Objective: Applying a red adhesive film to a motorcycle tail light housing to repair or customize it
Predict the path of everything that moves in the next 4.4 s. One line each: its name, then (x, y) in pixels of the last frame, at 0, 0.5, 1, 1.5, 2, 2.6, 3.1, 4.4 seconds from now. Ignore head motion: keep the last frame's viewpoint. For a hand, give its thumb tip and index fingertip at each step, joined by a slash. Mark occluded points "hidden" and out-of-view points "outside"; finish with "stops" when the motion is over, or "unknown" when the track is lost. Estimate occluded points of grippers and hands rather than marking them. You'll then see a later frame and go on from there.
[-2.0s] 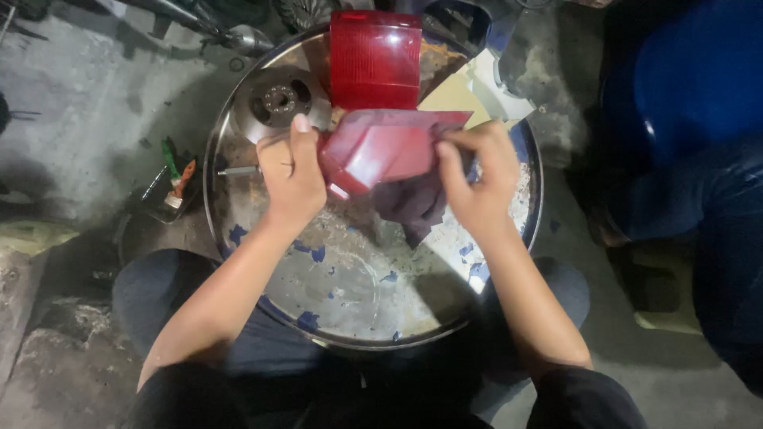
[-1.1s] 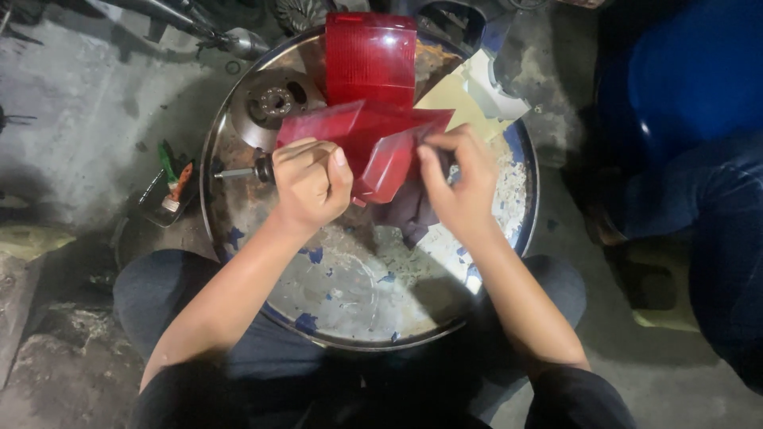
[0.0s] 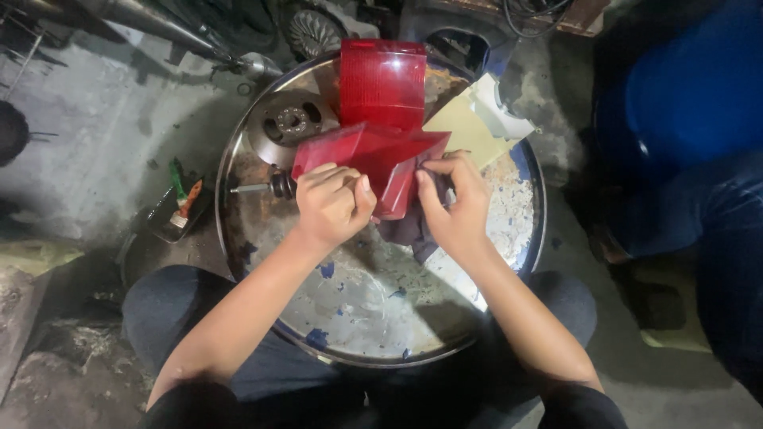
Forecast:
angular red tail light cover: (374, 161) (370, 164) (372, 164) (369, 166) (365, 170) (367, 172) (368, 173) (362, 176)
left hand: (364, 181)/(356, 202) (361, 181)/(354, 200) (364, 185)/(356, 204) (363, 184)/(356, 202) (360, 186)/(350, 206) (358, 185)/(348, 206) (358, 189)/(350, 208) (352, 192)/(345, 212)
right hand: (419, 171)/(423, 166) (418, 171)/(421, 165) (436, 153)/(440, 148) (429, 161)/(433, 154) (412, 176)/(417, 169) (427, 159)/(431, 154) (430, 159)/(433, 154) (418, 171)/(422, 165)

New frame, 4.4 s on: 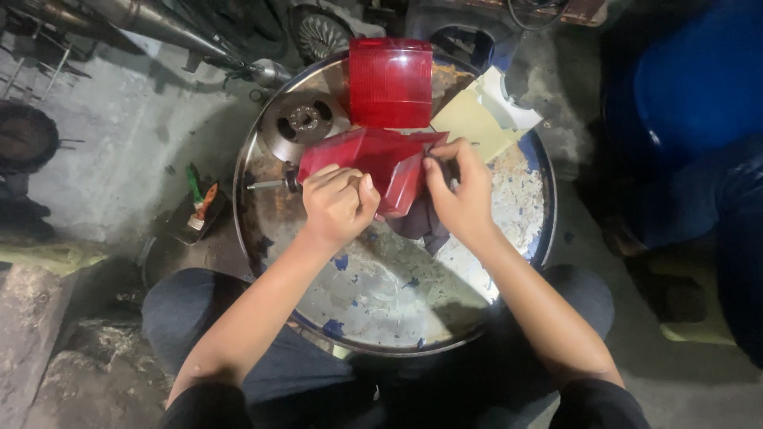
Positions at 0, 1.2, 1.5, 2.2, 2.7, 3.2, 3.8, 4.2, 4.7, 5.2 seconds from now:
left hand: (367, 179)/(359, 200) (361, 183)/(356, 206) (360, 183)/(351, 206) (357, 183)/(353, 202) (358, 183)/(353, 206) (357, 184)/(351, 205) (358, 185)/(352, 207) (359, 185)/(352, 206) (353, 181)/(347, 206) (350, 181)/(346, 205)
right hand: (429, 160)/(433, 154) (427, 159)/(429, 153) (427, 151)/(430, 146) (430, 151)/(430, 148) (429, 157)/(431, 151) (421, 163)/(426, 157) (429, 155)/(430, 151) (430, 152)/(430, 148) (424, 163)/(425, 158) (411, 179)/(413, 164)

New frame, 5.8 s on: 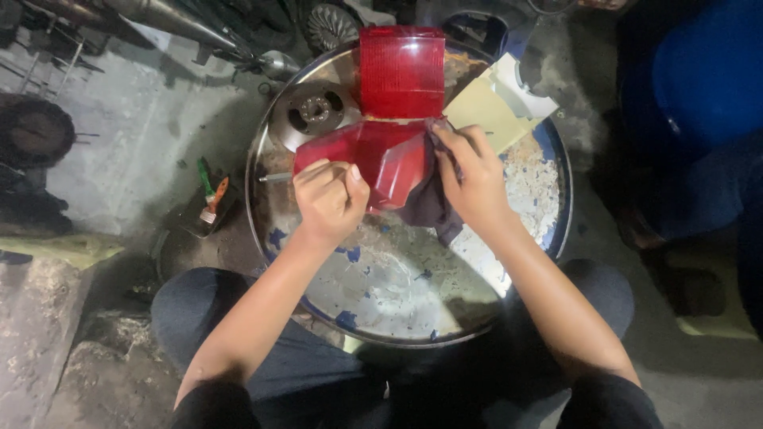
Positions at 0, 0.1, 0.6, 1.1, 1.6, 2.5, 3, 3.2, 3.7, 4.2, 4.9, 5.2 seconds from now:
angular red tail light cover: (368, 157) (372, 158) (379, 160) (379, 158) (375, 159) (375, 160) (380, 161) (381, 160) (391, 153) (396, 148) (402, 143) (404, 145)
left hand: (352, 170)/(350, 197) (354, 171)/(351, 198) (368, 175)/(363, 198) (368, 173)/(360, 199) (360, 168)/(352, 199) (359, 169)/(351, 202) (362, 169)/(354, 201) (359, 165)/(350, 200) (353, 151)/(345, 190) (353, 142)/(352, 184) (351, 136)/(352, 177) (362, 137)/(369, 176)
right hand: (441, 147)/(433, 130) (432, 162)/(426, 144) (419, 172)/(428, 162) (421, 167)/(434, 158) (440, 149)/(449, 142) (443, 146)/(449, 134) (428, 167)/(430, 155) (441, 148)/(442, 140) (455, 133)/(458, 126) (459, 134)/(463, 125) (428, 170)/(431, 160) (446, 147)/(450, 139)

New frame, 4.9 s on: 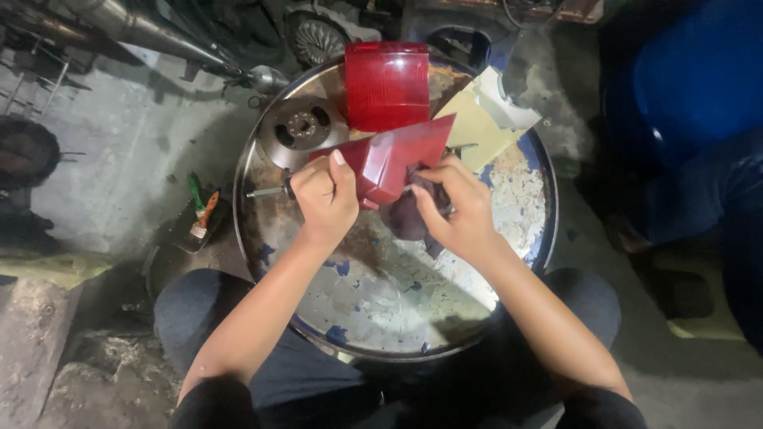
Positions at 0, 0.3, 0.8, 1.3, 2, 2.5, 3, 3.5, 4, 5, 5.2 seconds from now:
angular red tail light cover: (385, 160) (387, 162) (381, 159) (381, 158) (391, 149) (403, 139) (403, 130) (400, 129) (406, 140) (380, 130) (369, 120)
left hand: (334, 153)/(337, 193) (344, 155)/(353, 192) (330, 153)/(340, 188) (332, 151)/(342, 187) (315, 140)/(333, 185) (337, 143)/(360, 185) (337, 130)/(361, 173) (330, 126)/(354, 166) (333, 126)/(357, 158) (297, 109)/(320, 124) (294, 106)/(319, 116)
right hand: (411, 185)/(414, 175) (429, 162)/(433, 155) (410, 185)/(410, 173) (409, 185)/(410, 172) (434, 165)/(434, 153) (425, 175)/(429, 156) (419, 181)/(416, 161) (406, 193)/(399, 178) (400, 199)/(399, 184) (453, 142)/(448, 132) (457, 138)/(452, 127)

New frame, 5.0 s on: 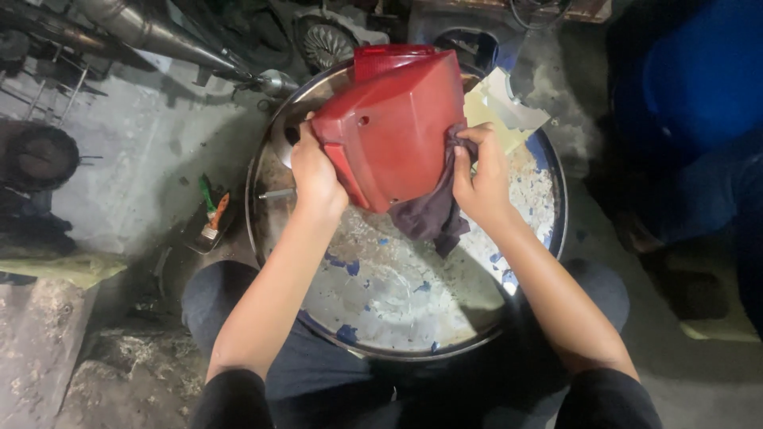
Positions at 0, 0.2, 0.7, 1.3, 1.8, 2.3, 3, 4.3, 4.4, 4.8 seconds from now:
angular red tail light cover: (391, 133) (379, 124) (378, 124) (382, 142) (397, 147) (401, 149) (409, 156) stops
dark purple cloth: (433, 211) (432, 209) (428, 212) (434, 211) (438, 208) (434, 215) (447, 205) (435, 210) stops
left hand: (310, 115)/(332, 129) (307, 112)/(331, 121) (306, 114)/(328, 122) (309, 117)/(326, 133) (325, 115)/(342, 147) (329, 121)/(346, 149) (338, 127)/(353, 161) (344, 131)/(353, 180) stops
right hand: (463, 144)/(458, 135) (467, 140)/(462, 130) (445, 170)/(442, 156) (465, 140)/(464, 128) (467, 141)/(471, 130) (443, 168)/(443, 156) (484, 131)/(489, 120) (458, 160)/(457, 147) (440, 183)/(440, 170) (439, 185)/(439, 171)

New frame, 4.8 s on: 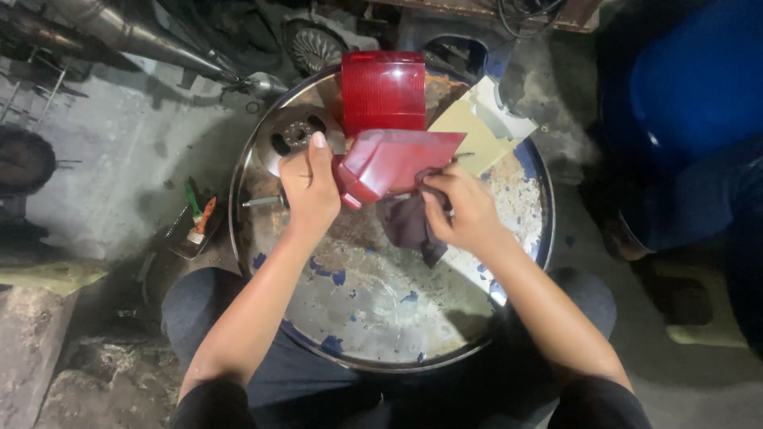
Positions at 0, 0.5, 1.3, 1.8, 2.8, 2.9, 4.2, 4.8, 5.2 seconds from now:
right hand: (423, 194)/(423, 180) (446, 160)/(443, 149) (444, 165)/(440, 156) (450, 156)/(447, 146) (430, 172)/(427, 162) (445, 161)/(441, 150) (443, 165)/(439, 155) (434, 171)/(430, 160) (444, 152)/(441, 145)

